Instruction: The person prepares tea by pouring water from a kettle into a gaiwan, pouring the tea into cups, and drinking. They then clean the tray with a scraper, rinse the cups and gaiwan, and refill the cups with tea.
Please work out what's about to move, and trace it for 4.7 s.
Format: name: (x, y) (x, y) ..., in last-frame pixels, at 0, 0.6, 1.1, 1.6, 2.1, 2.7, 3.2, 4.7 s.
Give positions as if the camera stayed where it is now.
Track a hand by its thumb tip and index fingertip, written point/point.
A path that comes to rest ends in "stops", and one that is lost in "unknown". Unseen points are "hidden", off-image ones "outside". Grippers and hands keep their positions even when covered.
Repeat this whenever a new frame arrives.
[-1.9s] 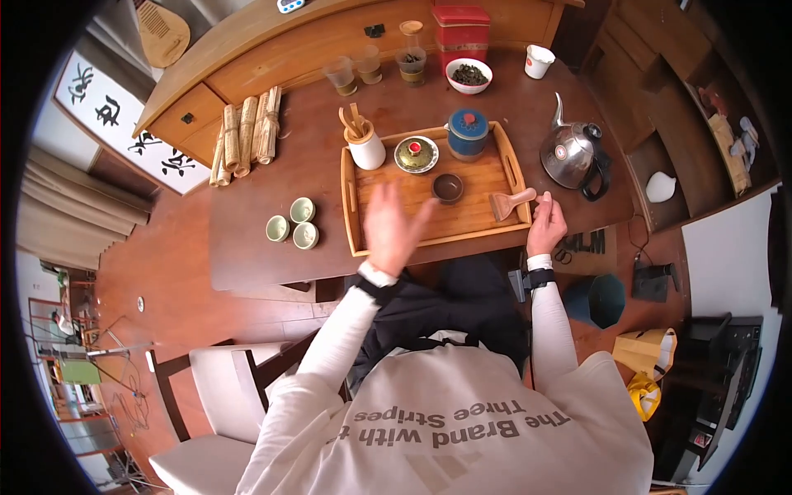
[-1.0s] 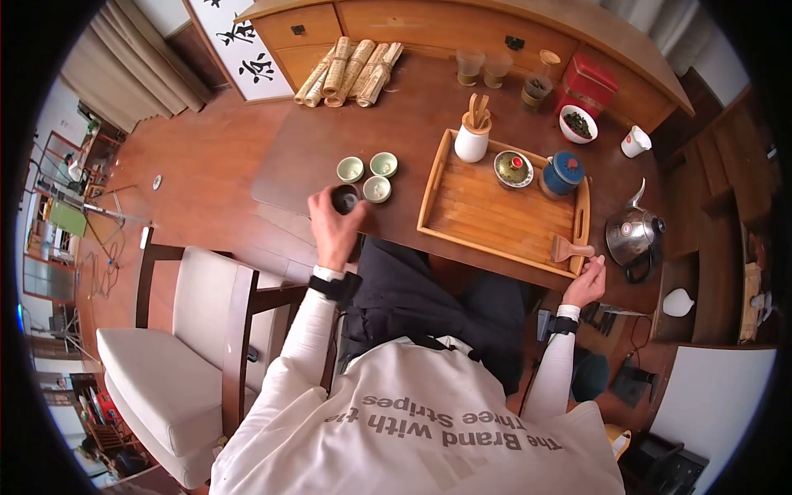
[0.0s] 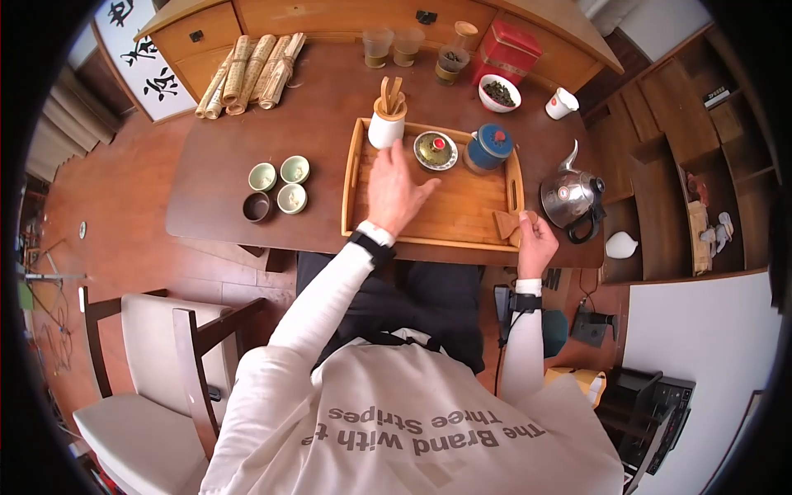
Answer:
green lidded gaiwan: (434, 150) (438, 158) (325, 109) (335, 115) stops
blue tea canister: (486, 151) (486, 151) (484, 151) (477, 94) (468, 105) stops
blue canister lid: (495, 139) (495, 139) (491, 137) (484, 83) (472, 93) stops
white holder with wooden tea tools: (386, 125) (386, 125) (386, 125) (386, 125) (390, 124) (414, 89) stops
wooden scraper: (510, 224) (498, 219) (498, 219) (498, 219) (498, 219) (498, 219) (499, 219) (495, 167)
left hand: (431, 180)/(396, 141) (443, 179)/(422, 135) (340, 124)/(307, 90) (346, 133)/(315, 92) (403, 128)/(381, 108) (430, 92)/(408, 78) (427, 104)/(410, 79) (354, 193)/(348, 186)
right hand: (523, 215)/(523, 213) (517, 196)/(536, 172) (476, 157)/(491, 115) (468, 98)/(484, 66) (457, 112)/(475, 76) (518, 215)/(528, 194) (518, 217)/(525, 207) (504, 167)/(505, 167)

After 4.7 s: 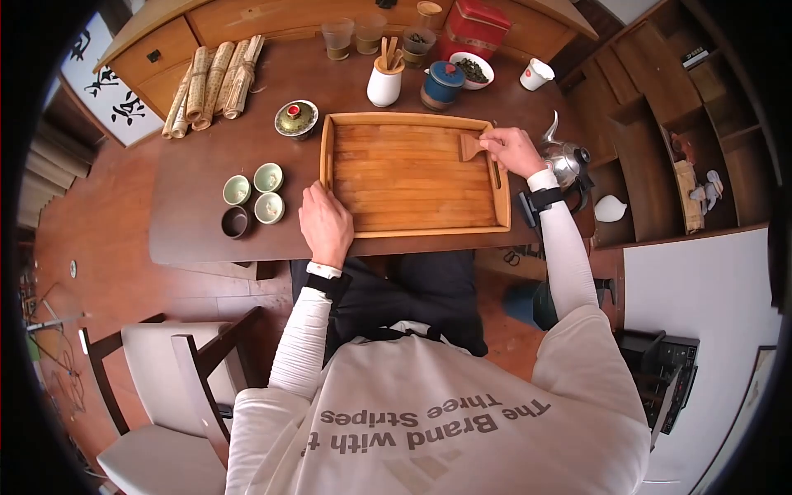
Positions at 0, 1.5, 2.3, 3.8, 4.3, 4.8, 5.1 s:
wooden scraper: (474, 147) hidden hidden (483, 198) (493, 207) (487, 204) (469, 131)
right hand: (483, 146)/(484, 146) (354, 208)/(365, 205) (355, 197)/(366, 190) (493, 192)/(492, 189) (502, 202)/(500, 197) (496, 196)/(494, 190) (481, 133)/(481, 130)

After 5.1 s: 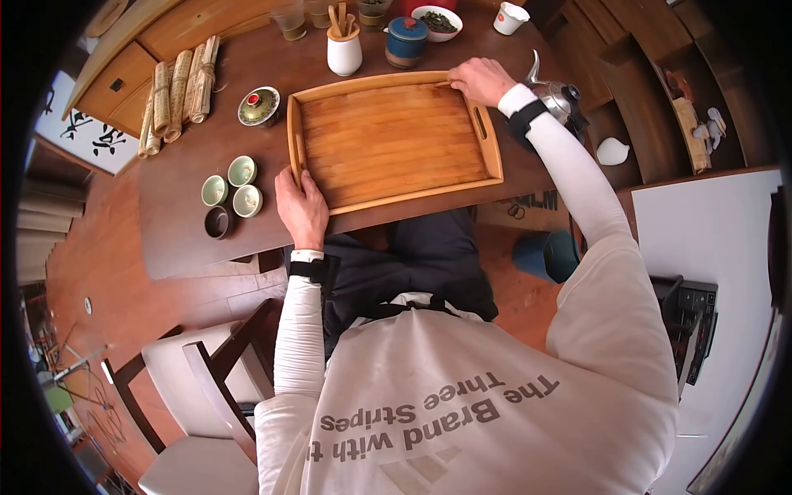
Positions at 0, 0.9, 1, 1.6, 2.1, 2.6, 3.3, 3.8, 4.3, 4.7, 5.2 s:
blue canister lid: (407, 28) (407, 28) (407, 28) (407, 28) (407, 25) (530, 155) (525, 174) stops
wooden scraper: (444, 84) (466, 146) (472, 162) (469, 170) (469, 170) (469, 170) (469, 170) (484, 161) (488, 134) (485, 96) (523, 117)
bamboo tea tray: (392, 141) (392, 141) (392, 141) (392, 141) (392, 141) (392, 141) (392, 141) (396, 149) (387, 134) (366, 103) (399, 99)
left hand: (303, 172)/(296, 169) (304, 173)/(297, 169) (304, 172)/(296, 169) (305, 173)/(296, 168) (305, 173)/(296, 168) (306, 173)/(297, 170) (304, 169)/(298, 176) (321, 174)/(330, 172) (313, 190)/(316, 175) (287, 162)/(288, 153) (298, 146)/(298, 138)
right hand: (456, 83)/(455, 81) (468, 147)/(471, 145) (474, 165)/(481, 163) (441, 98)/(437, 67) (406, 17)/(412, 14) (533, 152)/(538, 146) (488, 206)/(501, 170) (504, 171)/(508, 161) (500, 138)/(505, 132) (509, 97)/(514, 93) (549, 122)/(556, 120)

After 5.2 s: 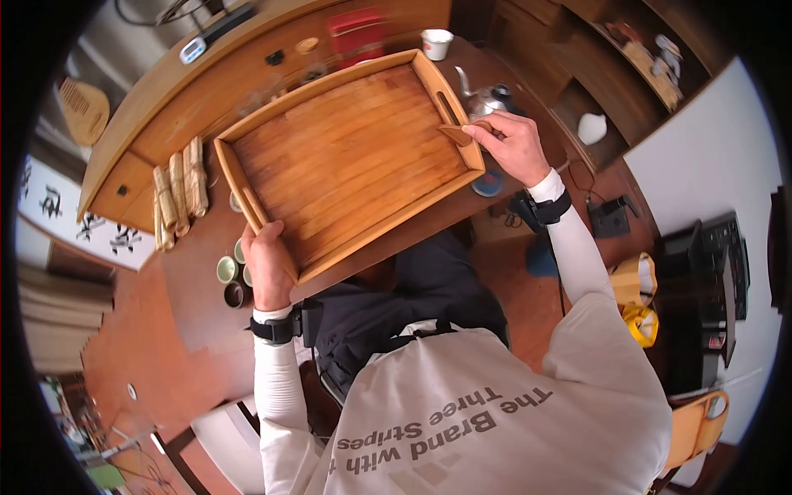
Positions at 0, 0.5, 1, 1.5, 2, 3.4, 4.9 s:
wooden scraper: (458, 134) (625, 180) hidden hidden hidden (513, 231) (414, 178)
bamboo tea tray: (348, 158) (581, 124) (668, 211) (672, 234) (663, 272) (406, 243) (348, 214)
left hand: (274, 220)/(274, 214) (549, 142)/(558, 110) (656, 208)/(678, 197) (661, 227)/(686, 218) (652, 255)/(675, 251) (337, 302)/(333, 290) (287, 273)/(269, 254)
right hand: (468, 130)/(476, 125) (646, 187)/(637, 190) (669, 229)/(661, 226) (673, 247)/(667, 242) (662, 266)/(655, 259) (528, 231)/(531, 235) (413, 185)/(413, 175)

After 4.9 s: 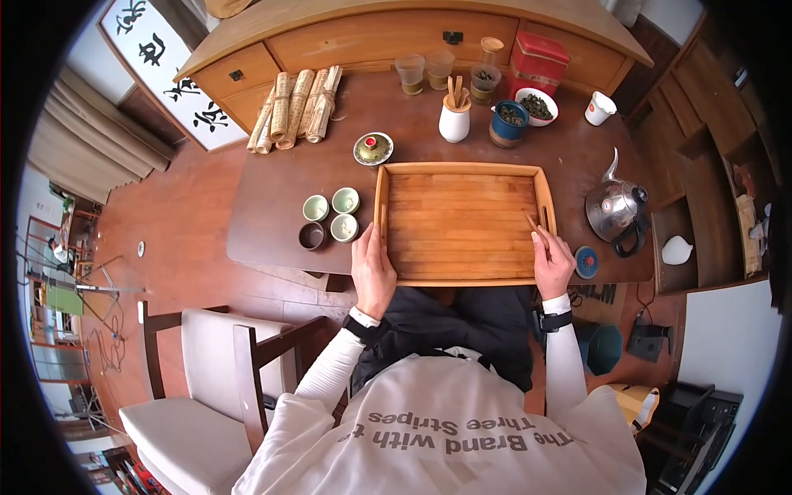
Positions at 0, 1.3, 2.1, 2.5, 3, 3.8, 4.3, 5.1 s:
wooden scraper: (533, 225) (518, 241) (533, 206) (536, 269) (534, 267) (535, 266) (532, 258) (527, 245)
left hand: (381, 248)/(374, 222) (383, 249)/(383, 222) (383, 248)/(371, 219) (383, 247)/(372, 220) (381, 247)/(371, 222) (372, 241)/(372, 227) (361, 247)/(365, 234) (376, 243)/(373, 232)
right hand: (536, 235)/(540, 227) (535, 235)/(536, 233) (540, 207)/(538, 201) (550, 272)/(545, 263) (544, 272)/(543, 269) (549, 271)/(549, 266) (498, 257)/(482, 245) (539, 238)/(543, 227)

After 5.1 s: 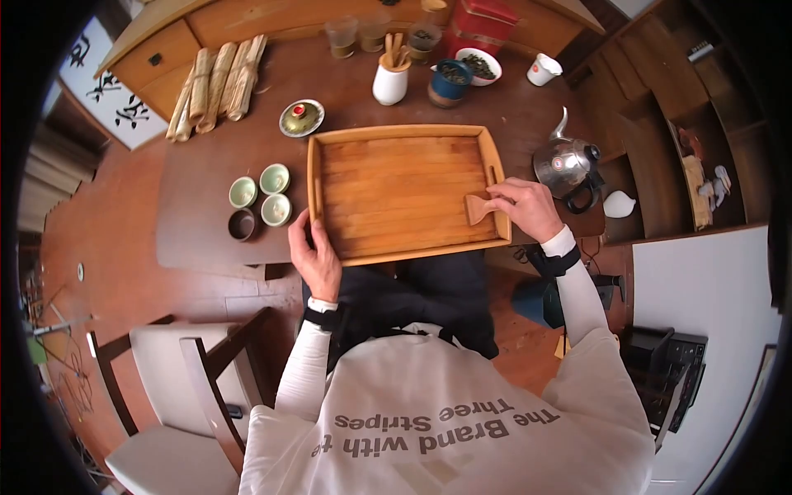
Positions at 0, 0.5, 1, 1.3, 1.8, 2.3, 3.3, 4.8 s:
blue tea canister: (449, 83) (448, 84) (446, 84) (445, 83) (461, 88) (474, 136) stops
blue canister lid: (538, 215) (538, 215) (538, 215) (538, 215) (538, 215) (536, 199) (531, 167) (484, 126)
left hand: (314, 222)/(309, 211) (316, 223)/(309, 211) (314, 222)/(309, 212) (314, 222)/(309, 212) (314, 223)/(309, 212) (315, 222)/(309, 210) (315, 221)/(310, 210) (327, 120)/(284, 105)
right hand: (493, 200)/(496, 188) (444, 85)/(457, 44) (436, 93)/(446, 49) (436, 96)/(449, 52) (452, 110)/(460, 54) (470, 158)/(474, 101) (536, 170)/(540, 162) (531, 192)/(522, 205)

